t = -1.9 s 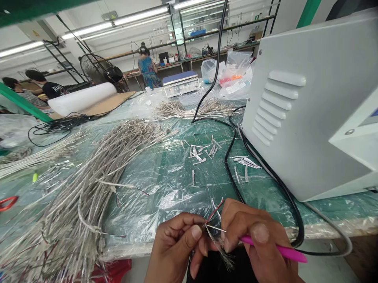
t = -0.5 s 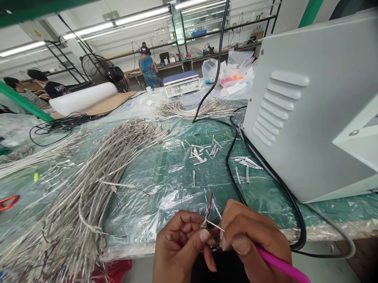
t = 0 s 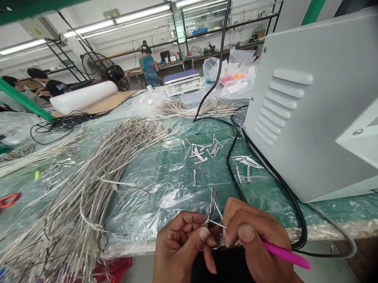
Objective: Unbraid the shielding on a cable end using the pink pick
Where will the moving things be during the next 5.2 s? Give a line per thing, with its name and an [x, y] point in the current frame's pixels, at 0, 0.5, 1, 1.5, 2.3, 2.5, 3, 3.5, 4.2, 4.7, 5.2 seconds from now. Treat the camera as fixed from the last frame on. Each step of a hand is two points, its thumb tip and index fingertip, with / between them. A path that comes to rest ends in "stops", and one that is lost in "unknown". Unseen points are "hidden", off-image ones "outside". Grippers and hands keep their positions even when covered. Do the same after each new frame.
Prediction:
pink pick tool: [268, 247] [269, 246] [236, 231] [233, 229] [233, 227] [234, 227] [235, 223] [237, 233] [236, 240] [261, 243] [254, 242]
braided shielded cable: [207, 222] [208, 222] [203, 221] [203, 222] [207, 222] [207, 221] [208, 222] [204, 220] [204, 220] [201, 216] [203, 218]
left hand: [210, 226]/[209, 223] [211, 226]/[207, 223] [211, 224]/[200, 223] [213, 222]/[201, 224] [212, 224]/[206, 226] [211, 225]/[207, 227] [213, 226]/[206, 226] [209, 222]/[205, 220] [210, 221]/[205, 220] [201, 219]/[206, 215] [205, 219]/[207, 214]
right hand: [239, 226]/[230, 251] [240, 223]/[231, 248] [214, 221]/[210, 218] [210, 223]/[208, 226] [214, 222]/[213, 223] [215, 223]/[214, 224] [217, 224]/[216, 226] [214, 220]/[212, 225] [212, 229]/[210, 235] [243, 226]/[222, 233] [234, 225]/[214, 236]

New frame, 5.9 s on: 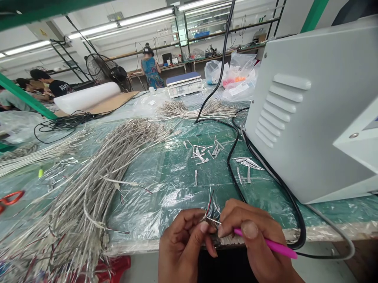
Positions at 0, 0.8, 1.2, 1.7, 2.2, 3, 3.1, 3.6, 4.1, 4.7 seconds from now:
left hand: [208, 221]/[208, 215] [211, 221]/[204, 217] [212, 220]/[205, 218] [212, 221]/[205, 219] [213, 221]/[206, 220] [210, 220]/[205, 219] [211, 219]/[205, 219] [212, 220]/[205, 219] [212, 220]/[206, 219] [215, 222]/[209, 221]
right hand: [241, 222]/[222, 240] [243, 217]/[225, 231] [247, 222]/[227, 242] [248, 221]/[227, 241] [245, 221]/[227, 242] [242, 227]/[225, 242] [243, 228]/[225, 243] [244, 223]/[226, 240] [249, 226]/[228, 243] [242, 224]/[225, 241]

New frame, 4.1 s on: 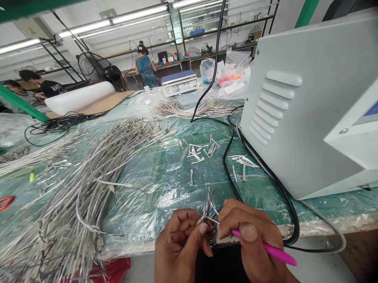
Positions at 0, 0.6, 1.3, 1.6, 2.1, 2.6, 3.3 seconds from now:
left hand: [207, 219]/[201, 219] [210, 222]/[204, 221] [207, 221]/[205, 218] [207, 221]/[204, 218] [200, 218]/[200, 214] [199, 218]/[202, 215] [207, 222]/[201, 224]

